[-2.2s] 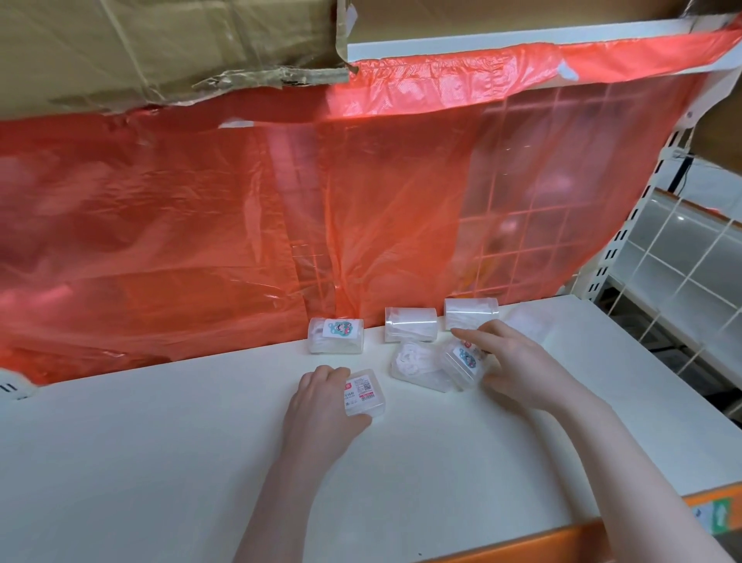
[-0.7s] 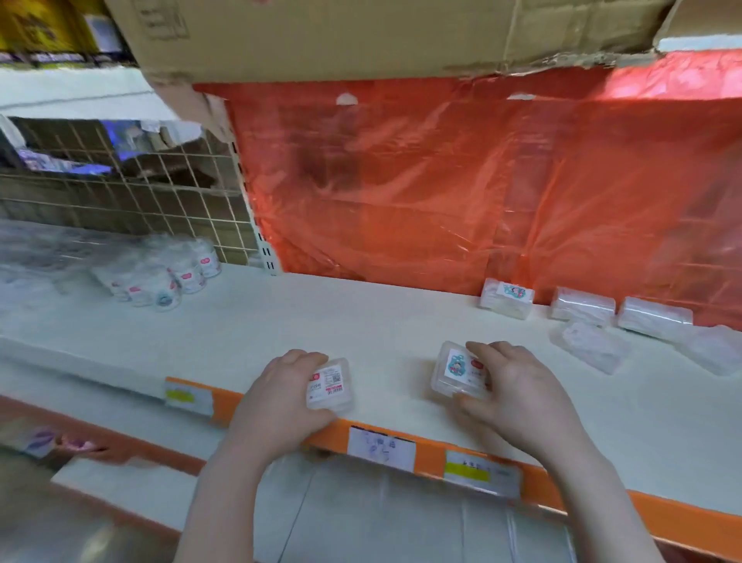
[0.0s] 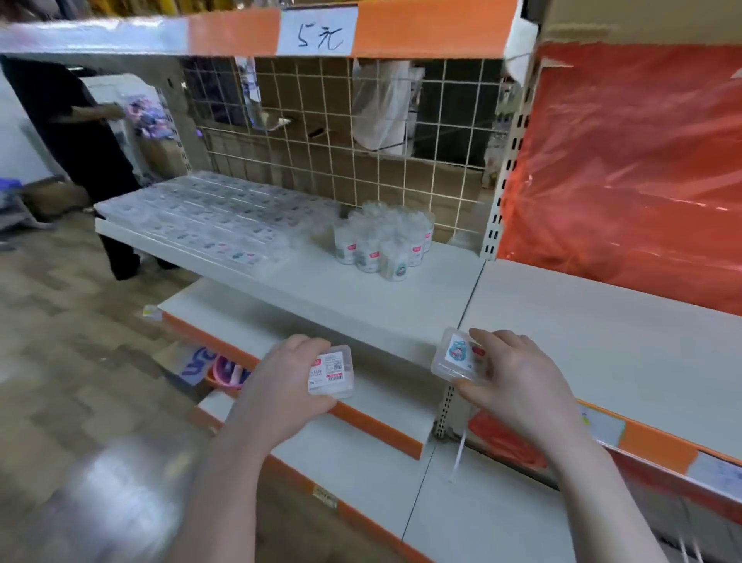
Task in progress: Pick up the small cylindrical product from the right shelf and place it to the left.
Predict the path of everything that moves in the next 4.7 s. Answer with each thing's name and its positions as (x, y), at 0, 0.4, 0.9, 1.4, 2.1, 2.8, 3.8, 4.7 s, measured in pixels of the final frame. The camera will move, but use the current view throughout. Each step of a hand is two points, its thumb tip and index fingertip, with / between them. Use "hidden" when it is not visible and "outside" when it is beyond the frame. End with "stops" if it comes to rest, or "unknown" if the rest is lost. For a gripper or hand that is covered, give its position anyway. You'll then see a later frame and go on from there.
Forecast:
clear flat plastic box with label: (328, 373) (222, 310) (147, 253) (98, 220) (83, 212) (84, 211) (130, 207) (173, 225)
clear flat plastic box with label: (461, 356) (326, 286) (236, 229) (170, 215) (153, 220) (155, 222) hidden (153, 221)
left hand: (339, 389)/(334, 334) (229, 326)/(231, 285) (150, 265)/(154, 231) (104, 233)/(114, 205) (92, 225)/(103, 197) (95, 224)/(104, 196) (144, 220)/(161, 192) (185, 236)/(203, 216)
right hand: (455, 377)/(467, 325) (324, 305)/(338, 271) (232, 251)/(249, 227) (166, 233)/(186, 212) (154, 245)/(163, 220) (164, 243)/(166, 223) (218, 254)/(222, 235) (231, 265)/(234, 247)

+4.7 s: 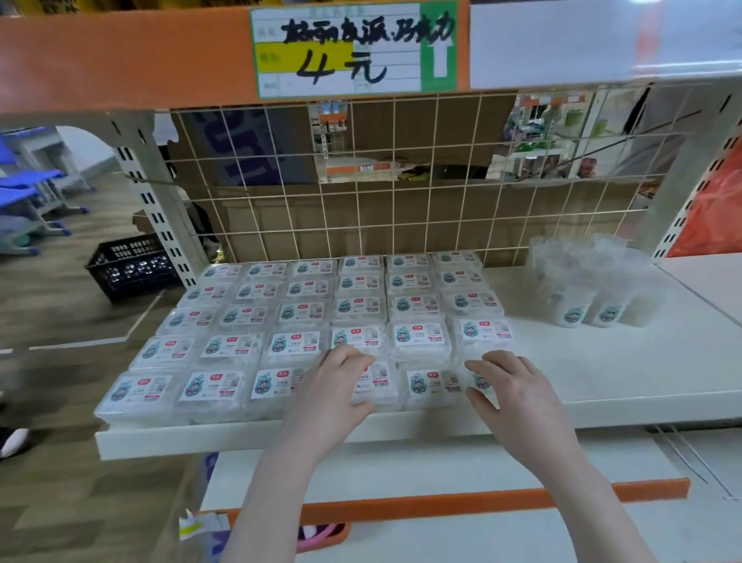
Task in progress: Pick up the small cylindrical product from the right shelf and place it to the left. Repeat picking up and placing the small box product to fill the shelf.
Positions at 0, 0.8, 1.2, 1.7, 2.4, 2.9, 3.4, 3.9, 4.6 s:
left hand: (376, 389)/(379, 342) (401, 383)/(394, 335) (598, 368)/(579, 320) outside outside outside outside outside outside
right hand: (475, 398)/(472, 370) (583, 419)/(585, 388) outside outside outside outside outside outside outside

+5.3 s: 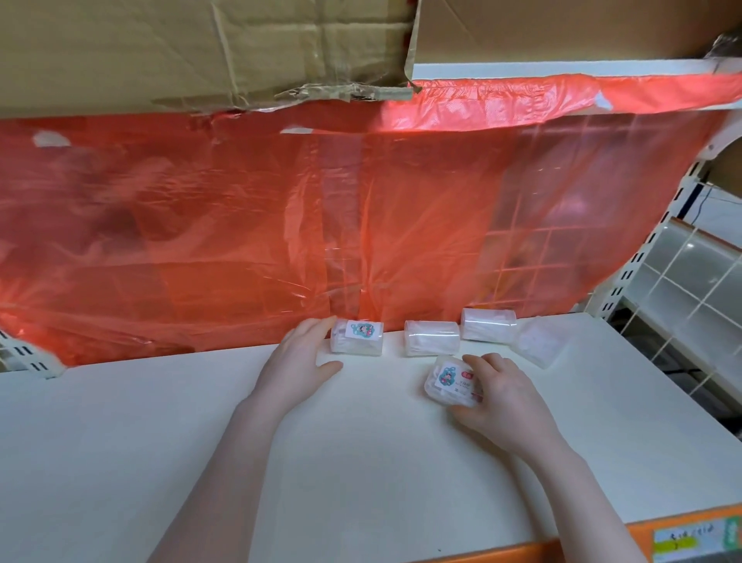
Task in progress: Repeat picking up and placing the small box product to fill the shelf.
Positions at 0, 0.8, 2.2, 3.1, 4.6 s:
clear flat plastic box with label: (454, 382) (470, 390) (441, 439) outside outside
small clear cylindrical container: (357, 337) (369, 350) (306, 442) outside outside
left hand: (339, 357)/(337, 312) (365, 370)/(360, 329) (310, 468)/(317, 405) outside outside
right hand: (453, 403)/(458, 351) (466, 405)/(471, 354) (439, 466)/(431, 398) outside outside

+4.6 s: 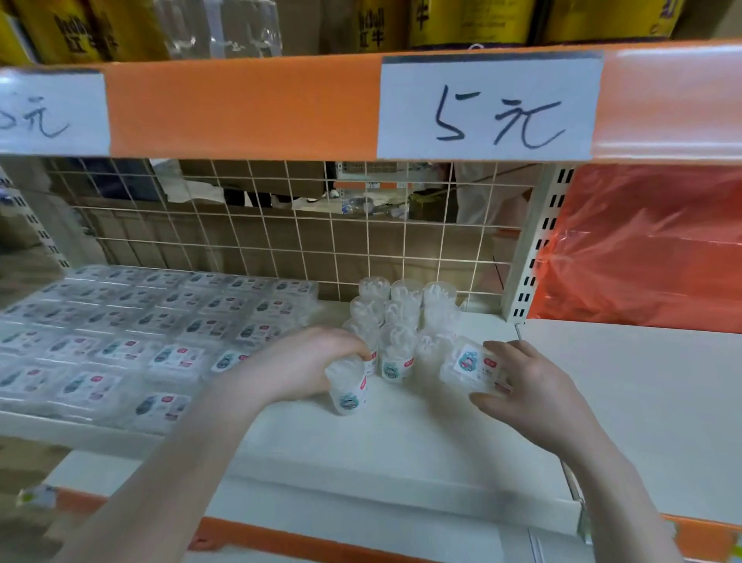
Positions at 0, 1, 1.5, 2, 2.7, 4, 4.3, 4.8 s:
clear flat plastic box with label: (475, 366) (446, 361) (447, 368) (449, 381) (411, 426) (130, 410) (119, 401) (120, 399)
left hand: (344, 378)/(373, 357) (335, 367)/(378, 356) (348, 377)/(377, 339) (347, 374)/(374, 342) (272, 390)/(281, 356) outside outside/(2, 379) (17, 403)/(28, 375)
right hand: (472, 394)/(477, 345) (439, 383)/(453, 327) (441, 390)/(455, 334) (442, 404)/(458, 346) (403, 447)/(428, 381) (135, 427)/(167, 362) (121, 416)/(157, 356) (129, 416)/(150, 365)

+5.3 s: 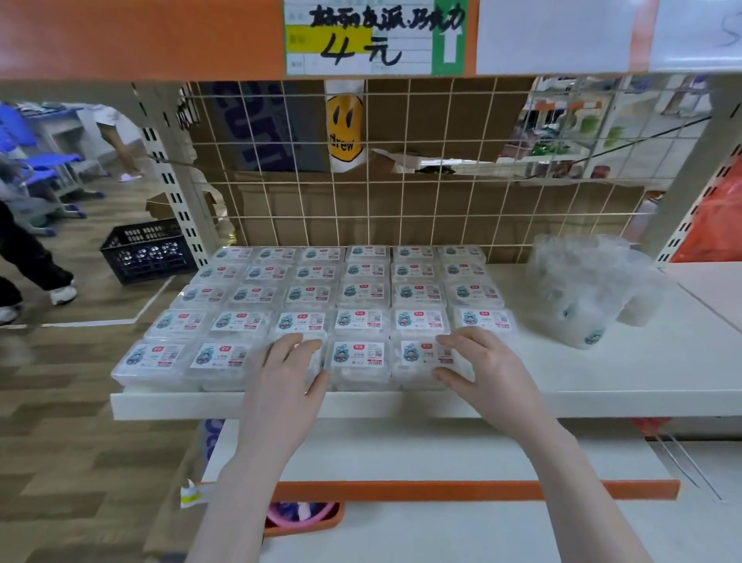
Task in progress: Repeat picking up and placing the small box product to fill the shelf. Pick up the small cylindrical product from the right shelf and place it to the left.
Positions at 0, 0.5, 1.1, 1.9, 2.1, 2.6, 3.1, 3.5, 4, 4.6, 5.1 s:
left hand: (320, 371)/(315, 346) (439, 345)/(426, 310) outside outside outside outside outside outside outside outside outside
right hand: (435, 372)/(439, 341) (610, 393)/(626, 369) outside outside outside outside outside outside outside outside outside

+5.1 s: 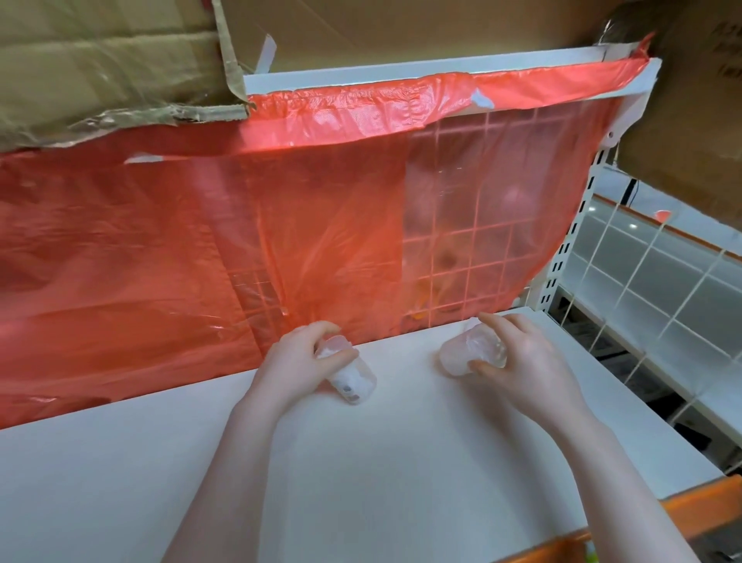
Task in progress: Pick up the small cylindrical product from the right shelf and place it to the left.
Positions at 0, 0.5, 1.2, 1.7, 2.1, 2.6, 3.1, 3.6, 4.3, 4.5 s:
small clear cylindrical container: (347, 369) (328, 388) (334, 399) (254, 454) outside hidden outside outside outside outside
small clear cylindrical container: (471, 351) (459, 374) (457, 377) (427, 396) (264, 496) outside outside outside outside outside
left hand: (352, 349)/(347, 334) (346, 357)/(319, 355) (331, 403)/(348, 350) (268, 427)/(239, 409) outside unknown
right hand: (474, 361)/(477, 314) (459, 376)/(452, 324) (452, 369)/(449, 334) (415, 378)/(418, 345) (227, 485)/(244, 426) outside outside outside outside outside

